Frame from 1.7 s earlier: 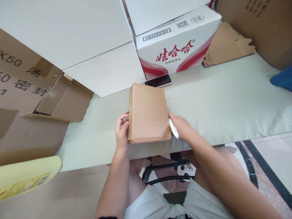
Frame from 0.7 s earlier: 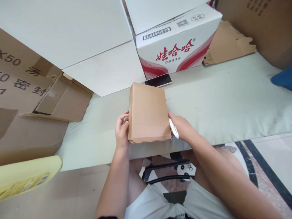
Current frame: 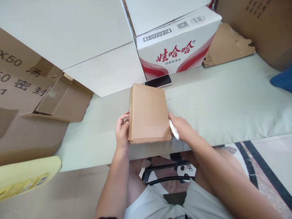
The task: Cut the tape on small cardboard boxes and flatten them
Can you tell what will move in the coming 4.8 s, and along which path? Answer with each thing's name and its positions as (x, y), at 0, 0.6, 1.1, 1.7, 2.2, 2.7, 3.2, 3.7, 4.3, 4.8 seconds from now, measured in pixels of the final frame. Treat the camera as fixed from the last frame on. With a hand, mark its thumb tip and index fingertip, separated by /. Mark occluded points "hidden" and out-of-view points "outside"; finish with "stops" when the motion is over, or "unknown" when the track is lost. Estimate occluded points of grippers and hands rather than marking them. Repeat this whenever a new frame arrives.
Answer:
small brown cardboard box: (149, 114) (149, 113) (149, 114) (149, 114) (150, 113) (146, 108) (147, 108) (146, 108) (149, 107) (144, 109)
white utility knife: (174, 130) (173, 129) (174, 129) (174, 129) (176, 127) (183, 121) (178, 120) (172, 121) (179, 120) (181, 119)
left hand: (130, 121)/(128, 117) (129, 121)/(128, 117) (129, 121)/(128, 117) (129, 121)/(128, 117) (129, 120)/(129, 117) (120, 126)/(124, 112) (125, 127)/(128, 115) (122, 130)/(122, 116) (132, 132)/(131, 118) (124, 132)/(129, 118)
right hand: (167, 128)/(165, 120) (167, 129)/(165, 119) (166, 128)/(164, 119) (166, 127)/(164, 118) (166, 124)/(164, 117) (166, 113)/(165, 114) (166, 114)/(165, 117) (166, 123)/(167, 116) (168, 113)/(172, 109) (167, 112)/(170, 111)

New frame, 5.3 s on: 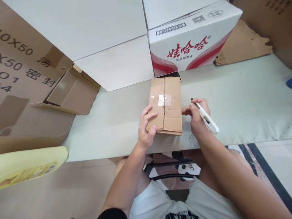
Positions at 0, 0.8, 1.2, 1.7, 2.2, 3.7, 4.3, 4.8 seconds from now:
small brown cardboard box: (165, 106) (176, 117) stops
white utility knife: (206, 117) (219, 115) (224, 121) (227, 118) (228, 117) (231, 123) stops
left hand: (155, 127)/(156, 116) (183, 155)/(182, 138) (186, 155)/(186, 138) stops
right hand: (189, 105)/(192, 103) (192, 107)/(190, 103) (186, 111)/(189, 113) (187, 114)/(191, 115) (190, 112)/(194, 114) (186, 112)/(191, 114) stops

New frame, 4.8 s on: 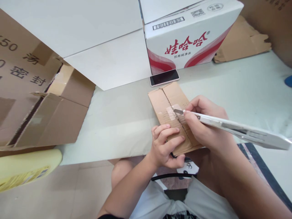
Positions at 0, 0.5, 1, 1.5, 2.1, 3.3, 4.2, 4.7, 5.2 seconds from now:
left hand: (184, 156)/(182, 139) (184, 157)/(183, 139) (184, 156)/(183, 140) (184, 156)/(183, 140) (184, 156)/(183, 140) (180, 153)/(177, 142) (177, 151)/(176, 143) (178, 150)/(172, 147) (179, 150)/(174, 149)
right hand: (185, 114)/(189, 116) (184, 114)/(187, 117) (184, 115)/(188, 117) (184, 114)/(188, 117) (183, 114)/(189, 118) (188, 108)/(194, 105) (186, 109)/(193, 108) (186, 109)/(192, 109) (183, 110)/(189, 114)

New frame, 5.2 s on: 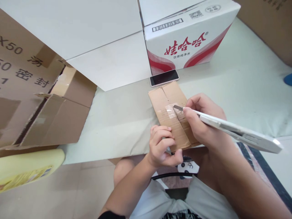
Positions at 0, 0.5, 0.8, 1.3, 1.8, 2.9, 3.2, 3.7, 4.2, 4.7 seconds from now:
small brown cardboard box: (174, 116) (174, 116) (173, 116) (173, 116) (174, 116) (156, 107) (150, 102) (154, 99) (147, 111) (149, 108)
white utility knife: (228, 128) (224, 130) (223, 131) (223, 130) (232, 127) (210, 108) (185, 114) (198, 116) (192, 128) (189, 127)
left hand: (179, 147)/(174, 146) (179, 147)/(175, 146) (179, 147)/(175, 146) (179, 147)/(175, 146) (179, 147)/(174, 147) (128, 120)/(130, 120) (125, 116)/(126, 117) (139, 120)/(137, 111) (127, 122)/(125, 108) (146, 133)/(156, 118)
right hand: (183, 109)/(188, 112) (181, 111)/(187, 114) (179, 112)/(186, 116) (179, 112)/(186, 116) (184, 108)/(189, 111) (190, 93)/(191, 97) (169, 110)/(174, 106) (180, 108)/(186, 101) (170, 120)/(174, 114) (168, 121)/(172, 114)

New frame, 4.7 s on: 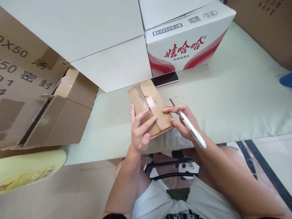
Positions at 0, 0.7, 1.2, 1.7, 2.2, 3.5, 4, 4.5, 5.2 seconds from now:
small brown cardboard box: (151, 108) (138, 104) (159, 114) (152, 118) (151, 120) (142, 114) (134, 106) (135, 111) (140, 105)
white utility knife: (189, 126) (175, 119) (206, 126) (192, 129) (179, 121) (193, 114) (173, 111) stops
left hand: (148, 132)/(158, 118) (117, 120)/(113, 110) (145, 130)/(143, 134) (146, 132)/(149, 119) (147, 135)/(152, 122) (133, 125)/(136, 117) (127, 121)/(123, 110) unknown
right hand: (169, 120)/(172, 114) (162, 117)/(167, 113) (177, 115)/(178, 110) (158, 119)/(156, 116) (155, 114)/(154, 113) (172, 99)/(173, 97) (161, 107)/(165, 102) (157, 107)/(163, 101) (158, 111)/(173, 101)

